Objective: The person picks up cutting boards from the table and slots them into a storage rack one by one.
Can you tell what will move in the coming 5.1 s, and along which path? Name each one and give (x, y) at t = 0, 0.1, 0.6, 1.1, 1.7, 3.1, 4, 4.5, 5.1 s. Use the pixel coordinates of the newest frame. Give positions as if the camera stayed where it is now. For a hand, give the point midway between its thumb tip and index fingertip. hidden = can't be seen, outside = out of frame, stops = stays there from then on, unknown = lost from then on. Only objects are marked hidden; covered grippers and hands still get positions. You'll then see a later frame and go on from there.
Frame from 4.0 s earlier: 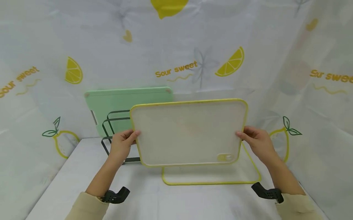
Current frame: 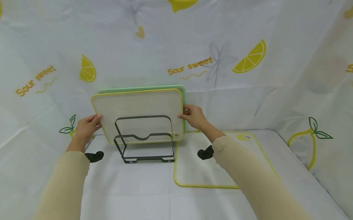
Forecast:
left hand: (104, 115) (104, 114) (103, 116) (130, 133) (171, 159) (190, 179) stops
right hand: (183, 115) (184, 116) (195, 124) (224, 135) (250, 156) (264, 173) (260, 180) stops

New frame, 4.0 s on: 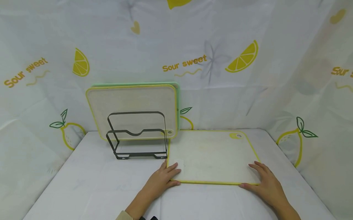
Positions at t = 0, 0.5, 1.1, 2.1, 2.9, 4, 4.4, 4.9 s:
left hand: (184, 179) (184, 177) (185, 177) (183, 172) (183, 172) (182, 171) (178, 169) (178, 169)
right hand: (249, 176) (250, 176) (251, 176) (253, 175) (257, 174) (262, 173) (263, 174) (265, 174)

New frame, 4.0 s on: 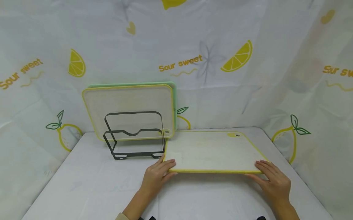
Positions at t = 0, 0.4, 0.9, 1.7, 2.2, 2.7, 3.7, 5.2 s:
white cutting board with yellow rim: (212, 151) (213, 151) (213, 152) (214, 153) (215, 153) (215, 154) (216, 151) (220, 141)
left hand: (180, 170) (176, 168) (175, 168) (176, 169) (177, 169) (177, 168) (176, 161) (176, 141)
right hand: (257, 171) (259, 171) (260, 171) (265, 167) (268, 169) (270, 167) (273, 161) (273, 139)

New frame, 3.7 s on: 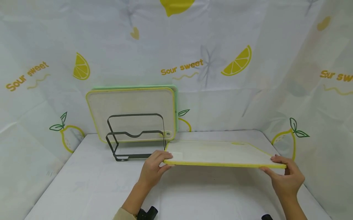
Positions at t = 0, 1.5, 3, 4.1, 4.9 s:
white cutting board with yellow rim: (217, 153) (221, 143) stops
left hand: (177, 162) (177, 142) (174, 139) stops
right hand: (272, 163) (273, 141) (275, 140) (277, 139) (280, 136)

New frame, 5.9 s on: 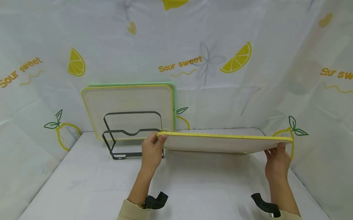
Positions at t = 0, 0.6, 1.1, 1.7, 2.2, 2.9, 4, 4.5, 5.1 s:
right hand: (280, 138) (280, 138) (281, 137) (285, 136) (286, 135) (274, 141) stops

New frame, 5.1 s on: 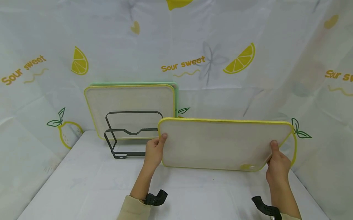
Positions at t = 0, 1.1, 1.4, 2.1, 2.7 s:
white cutting board with yellow rim: (220, 145) (220, 147) (220, 147) (219, 148) (203, 146)
left hand: (169, 142) (169, 139) (168, 140) (166, 139) (151, 135)

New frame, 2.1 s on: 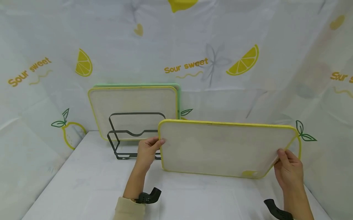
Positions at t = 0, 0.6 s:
white cutting board with yellow rim: (222, 150) (206, 148)
left hand: (169, 140) (153, 137)

